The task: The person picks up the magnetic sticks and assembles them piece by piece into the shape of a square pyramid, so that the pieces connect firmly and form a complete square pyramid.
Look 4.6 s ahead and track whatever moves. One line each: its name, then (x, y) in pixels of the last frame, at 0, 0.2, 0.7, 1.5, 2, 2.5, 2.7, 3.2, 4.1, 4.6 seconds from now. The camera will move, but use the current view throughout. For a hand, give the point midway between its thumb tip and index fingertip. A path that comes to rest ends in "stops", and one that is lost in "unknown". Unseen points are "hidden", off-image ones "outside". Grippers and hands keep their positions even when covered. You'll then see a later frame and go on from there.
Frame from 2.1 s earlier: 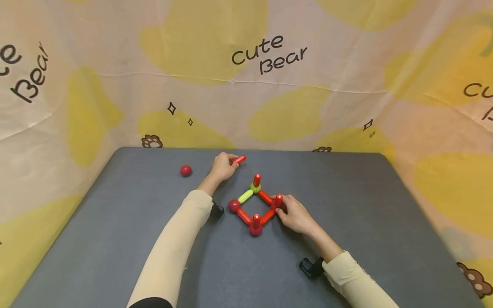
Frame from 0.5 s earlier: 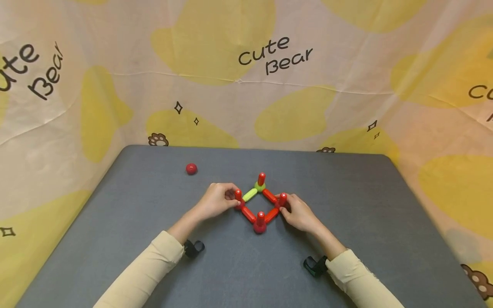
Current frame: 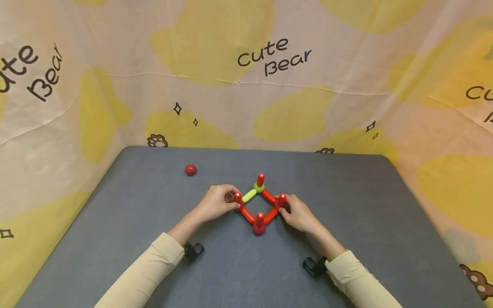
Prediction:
red magnetic stick: (238, 199) (238, 199) (240, 207) (247, 212) (247, 212) (250, 210) (251, 209) stops
left hand: (237, 203) (236, 204) (238, 212) (243, 219) (245, 214) (249, 211) (250, 209) (251, 206) (241, 185) (248, 184)
right hand: (275, 205) (276, 206) (274, 200) (273, 190) (277, 211) (271, 211) (269, 209) (266, 207) (276, 186) (270, 186)

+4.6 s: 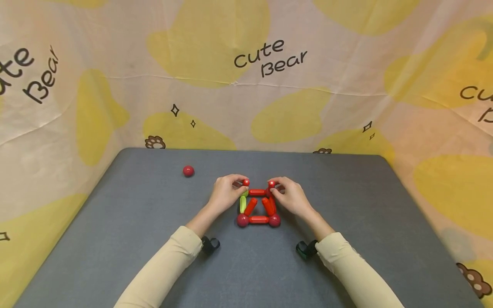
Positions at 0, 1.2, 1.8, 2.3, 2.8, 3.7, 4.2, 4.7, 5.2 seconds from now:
red magnetic ball: (188, 171) (188, 171) (188, 171) (188, 171) (188, 171) (188, 171) (188, 171) (191, 173) (208, 173)
left hand: (245, 185) (251, 194) (251, 194) (250, 194) (240, 191) (186, 162) (186, 168) (188, 170) (206, 172)

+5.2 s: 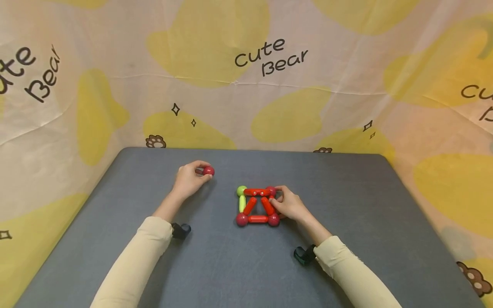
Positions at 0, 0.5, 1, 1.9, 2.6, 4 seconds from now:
red magnetic ball: (209, 172) (233, 178) (254, 189) (259, 193) (259, 193) (259, 185)
left hand: (207, 171) (232, 178) (254, 189) (258, 194) (253, 193) (241, 201)

